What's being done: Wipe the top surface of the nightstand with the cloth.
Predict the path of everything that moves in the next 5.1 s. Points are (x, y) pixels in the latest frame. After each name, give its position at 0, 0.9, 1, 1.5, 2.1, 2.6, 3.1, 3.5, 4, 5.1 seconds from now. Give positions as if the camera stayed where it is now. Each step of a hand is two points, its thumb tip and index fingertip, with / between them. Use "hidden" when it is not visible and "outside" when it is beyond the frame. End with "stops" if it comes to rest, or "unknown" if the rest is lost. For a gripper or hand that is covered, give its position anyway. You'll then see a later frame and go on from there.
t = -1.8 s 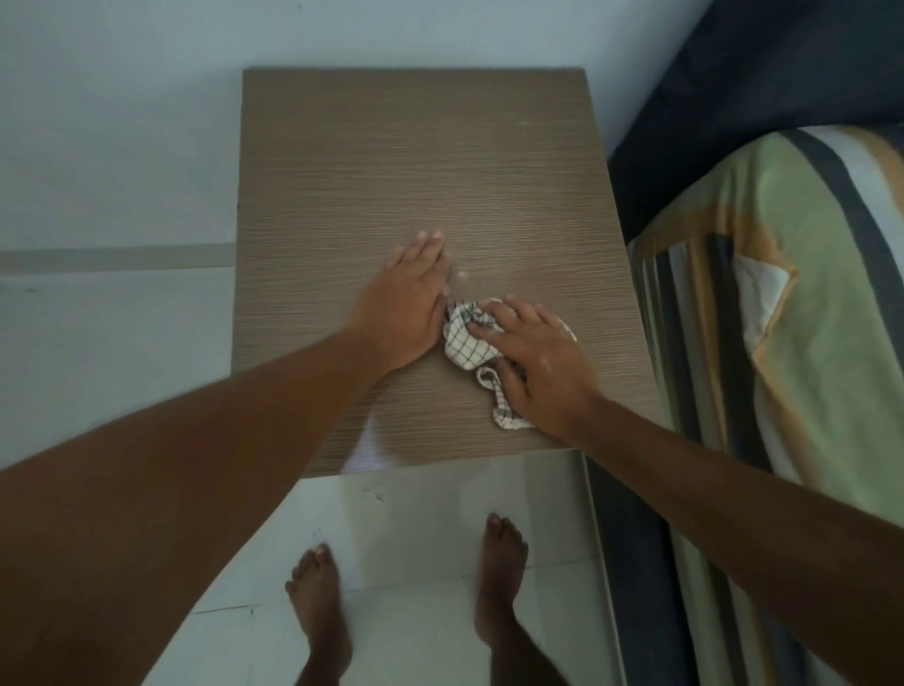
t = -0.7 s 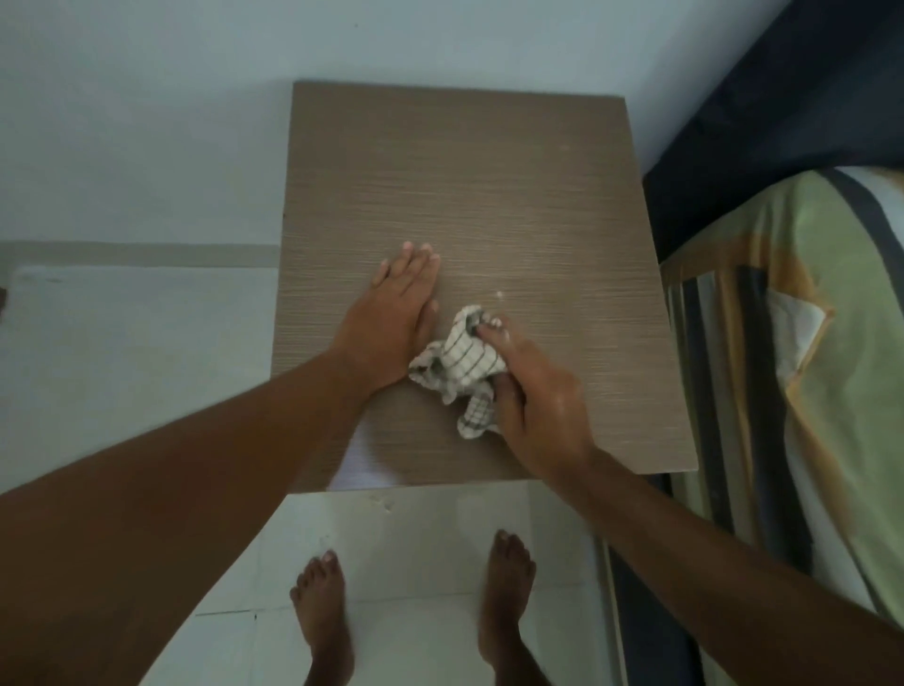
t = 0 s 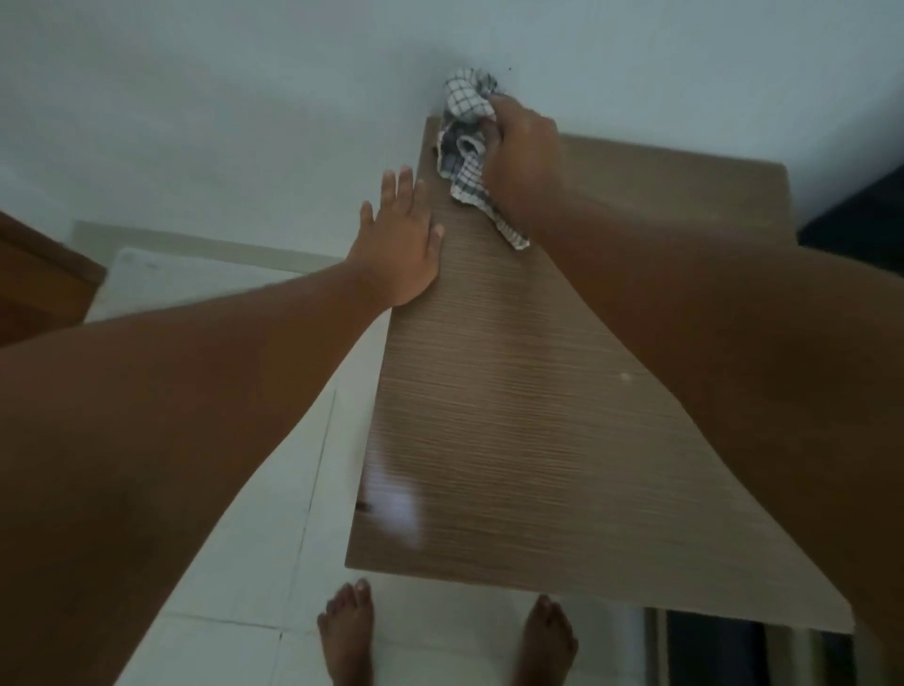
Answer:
white checkered cloth: (472, 141) (451, 261) (453, 288) (438, 483) (456, 631) (651, 399) (766, 229) (735, 218) (757, 350) outside
left hand: (436, 226)/(417, 182) (420, 272)/(418, 224) (417, 288)/(416, 237) (419, 337)/(411, 287) (441, 371)/(438, 319) (534, 326)/(525, 274) (694, 278)/(688, 220) (721, 278)/(711, 233) (726, 354)/(731, 300) (715, 446)/(717, 392)
right hand: (491, 120)/(483, 103) (462, 260)/(450, 229) (463, 289)/(451, 255) (456, 489)/(431, 447) (481, 619)/(449, 582) (688, 401)/(682, 352) (799, 223)/(806, 175) (762, 207)/(746, 204) (781, 364)/(763, 326) outside/(759, 655)

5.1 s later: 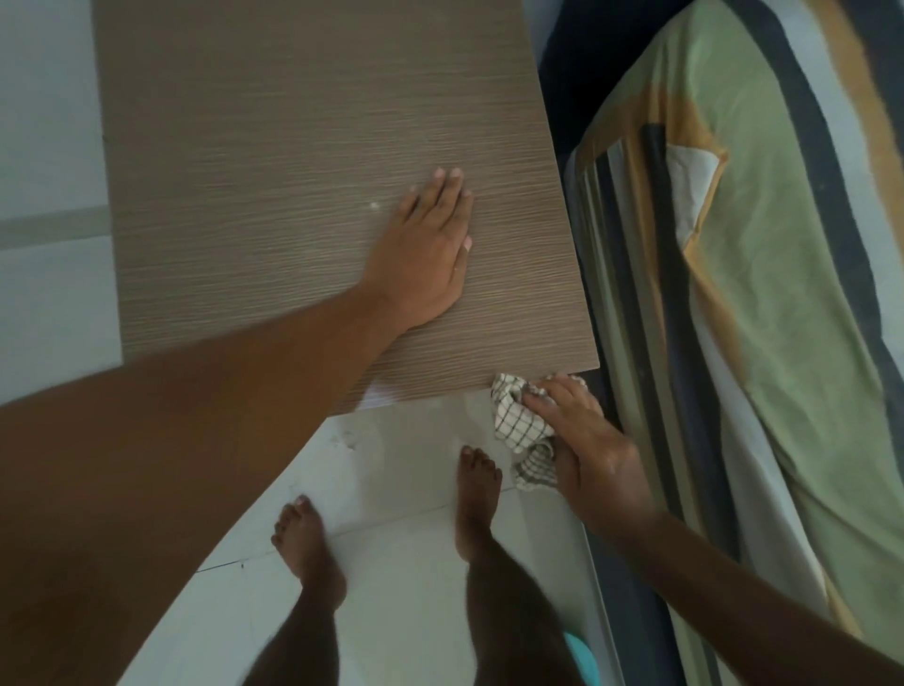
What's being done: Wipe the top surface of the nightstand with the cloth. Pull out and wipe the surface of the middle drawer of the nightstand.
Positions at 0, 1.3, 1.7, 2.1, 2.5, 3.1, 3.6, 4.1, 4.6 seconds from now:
white checkered cloth: (525, 424) (149, 2) (130, 26) (149, 129) (197, 264) (240, 417) (251, 468) (329, 425) (332, 460)
left hand: (461, 235)/(459, 187) (136, 107)/(112, 66) (146, 118)/(123, 80) (164, 196)/(152, 152) (175, 290)/(164, 239) (204, 397)/(172, 337) (183, 401)/(184, 348) (287, 489)/(270, 426) (263, 465)/(265, 430)
right hand: (558, 416)/(530, 392) outside (139, 25)/outside (162, 135)/(144, 99) (210, 275)/(194, 235) (268, 430)/(233, 393) (293, 472)/(255, 425) (370, 415)/(347, 377) (359, 455)/(341, 425)

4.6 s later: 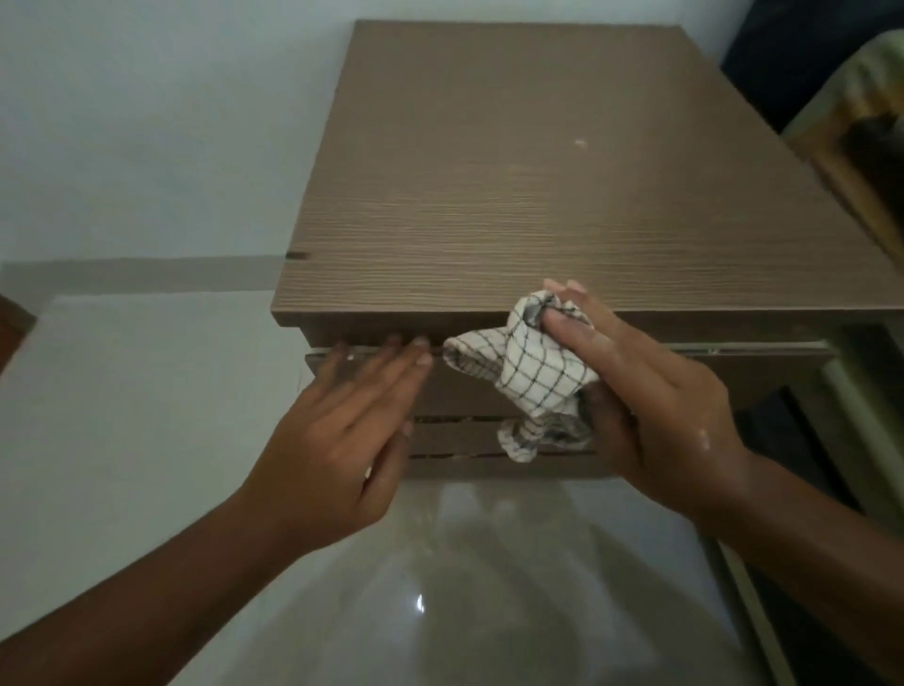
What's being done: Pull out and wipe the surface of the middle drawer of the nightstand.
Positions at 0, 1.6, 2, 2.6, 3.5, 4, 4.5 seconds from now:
white checkered cloth: (534, 368) (411, 432) (565, 385) (828, 303) (545, 391) (795, 339) (411, 405)
tall wood-grain drawer: (568, 382) hidden hidden (522, 430) (541, 423) (535, 423) (558, 423)
right hand: (586, 353)/(561, 304) (415, 426)/(419, 394) unknown

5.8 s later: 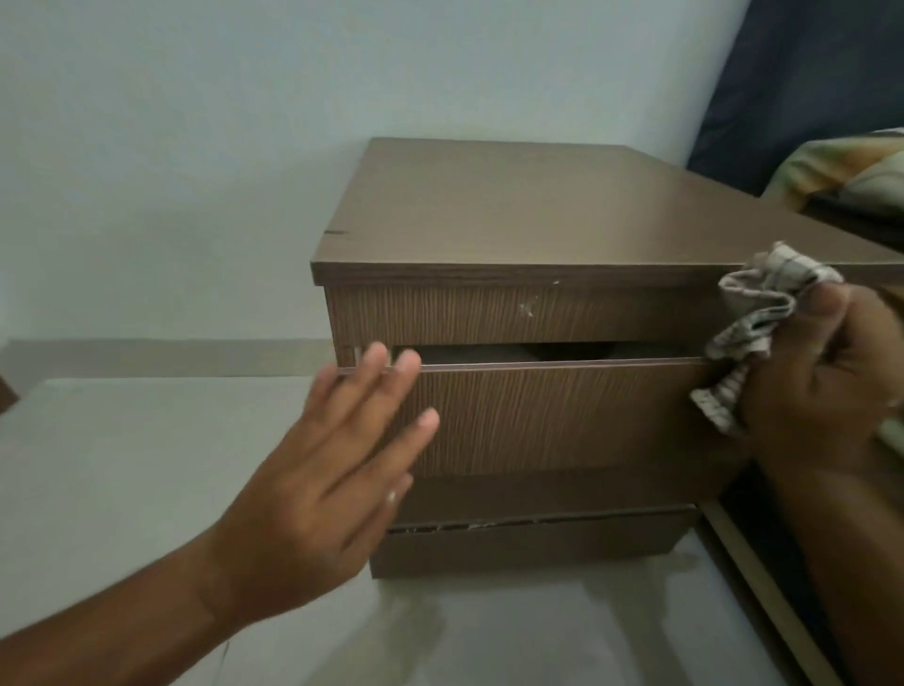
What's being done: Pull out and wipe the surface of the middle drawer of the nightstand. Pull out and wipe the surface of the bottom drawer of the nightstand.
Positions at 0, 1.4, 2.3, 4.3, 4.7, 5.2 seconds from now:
white checkered cloth: (757, 318) (548, 351) (841, 351) hidden (509, 479) (487, 488)
tall wood-grain drawer: (572, 416) (573, 397) stops
wood-grain drawer with white interior: (544, 495) (544, 495) (544, 495) (544, 495) (560, 490) (567, 529)
left hand: (402, 463)/(415, 389) (424, 465)/(433, 393) (421, 464)/(438, 387) unknown
right hand: (868, 280)/(789, 282) (560, 330)/(557, 299) outside/(866, 320) unknown

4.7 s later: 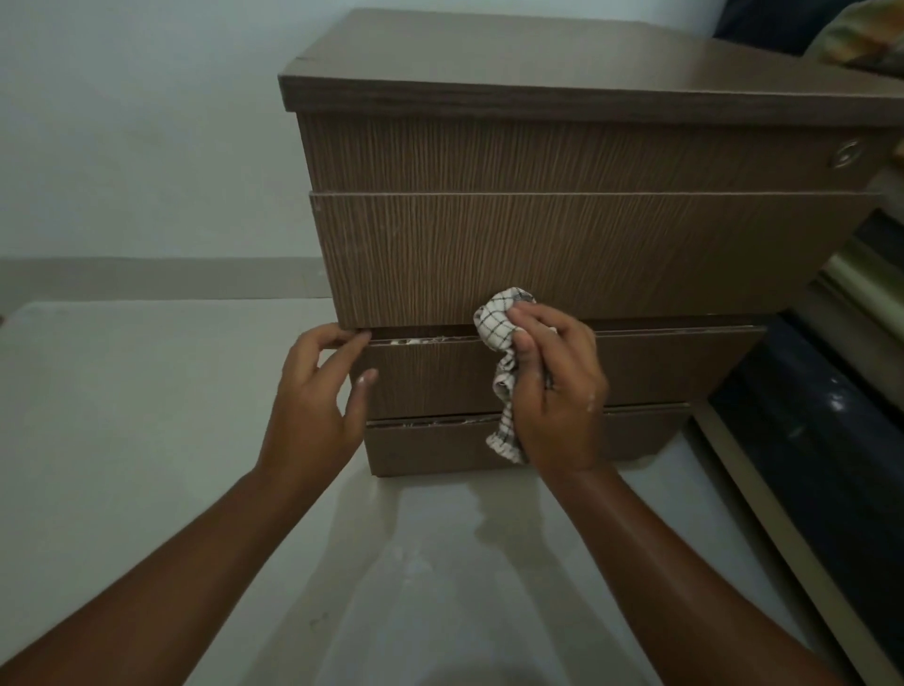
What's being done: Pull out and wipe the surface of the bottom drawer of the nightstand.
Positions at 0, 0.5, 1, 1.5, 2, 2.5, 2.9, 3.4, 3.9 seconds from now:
white checkered cloth: (506, 356) (484, 365) (407, 376) (451, 392) (649, 389) (745, 343) (442, 379) (517, 378) (701, 370)
wood-grain drawer with white interior: (558, 371) (564, 406) (566, 413) (559, 407) (543, 412) (536, 411) (559, 407) (544, 399) (535, 400)
left hand: (368, 371)/(358, 335) (380, 385)/(370, 355) (354, 400)/(355, 353) (353, 403)/(361, 369) (350, 403)/(352, 368) (354, 400)/(352, 360) (355, 401)/(337, 342) (358, 396)/(346, 347) (356, 398)/(356, 360)
right hand: (527, 332)/(515, 314) (507, 340)/(496, 322) (412, 349)/(407, 322) (430, 362)/(434, 363) (672, 343)/(659, 363) (826, 309)/(783, 322) (386, 366)/(383, 335) (518, 346)/(511, 348) (731, 327)/(717, 353)

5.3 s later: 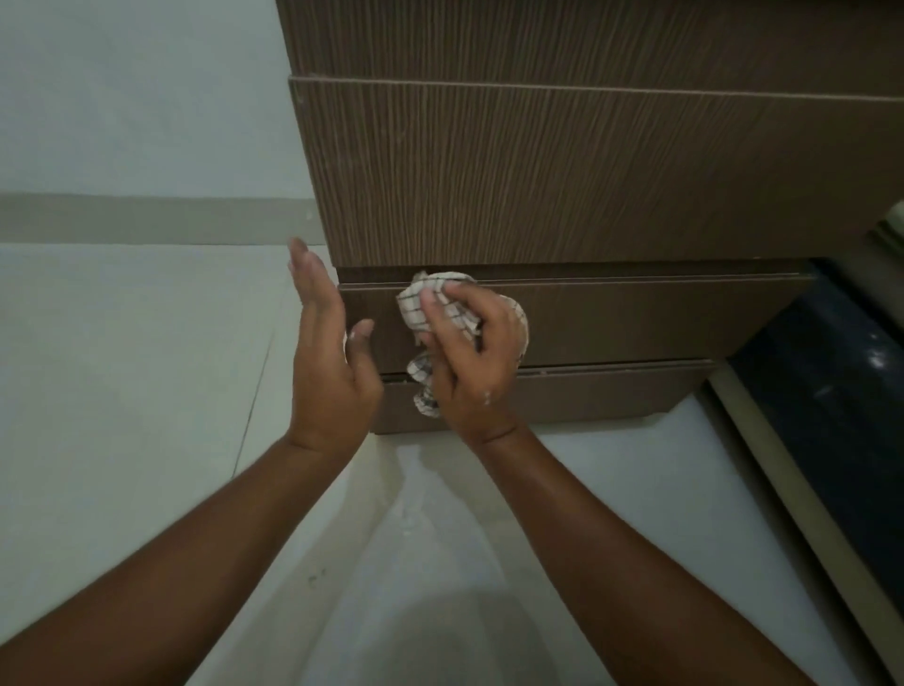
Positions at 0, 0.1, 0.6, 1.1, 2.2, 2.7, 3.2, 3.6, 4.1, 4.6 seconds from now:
white checkered cloth: (441, 328) (429, 331) (480, 333) (729, 307) (456, 352) (716, 335) (655, 323) (432, 349) (706, 310) (729, 346)
left hand: (357, 317)/(306, 252) (359, 330)/(325, 262) (371, 368)/(354, 311) unknown
right hand: (440, 315)/(440, 282) (418, 341)/(424, 293) (471, 343)/(471, 297) (739, 306)/(786, 278) (460, 353)/(461, 311) (775, 314)/(780, 301) (663, 333)/(706, 304) (421, 352)/(435, 302) (699, 306)/(779, 271) (745, 360)/(770, 348)

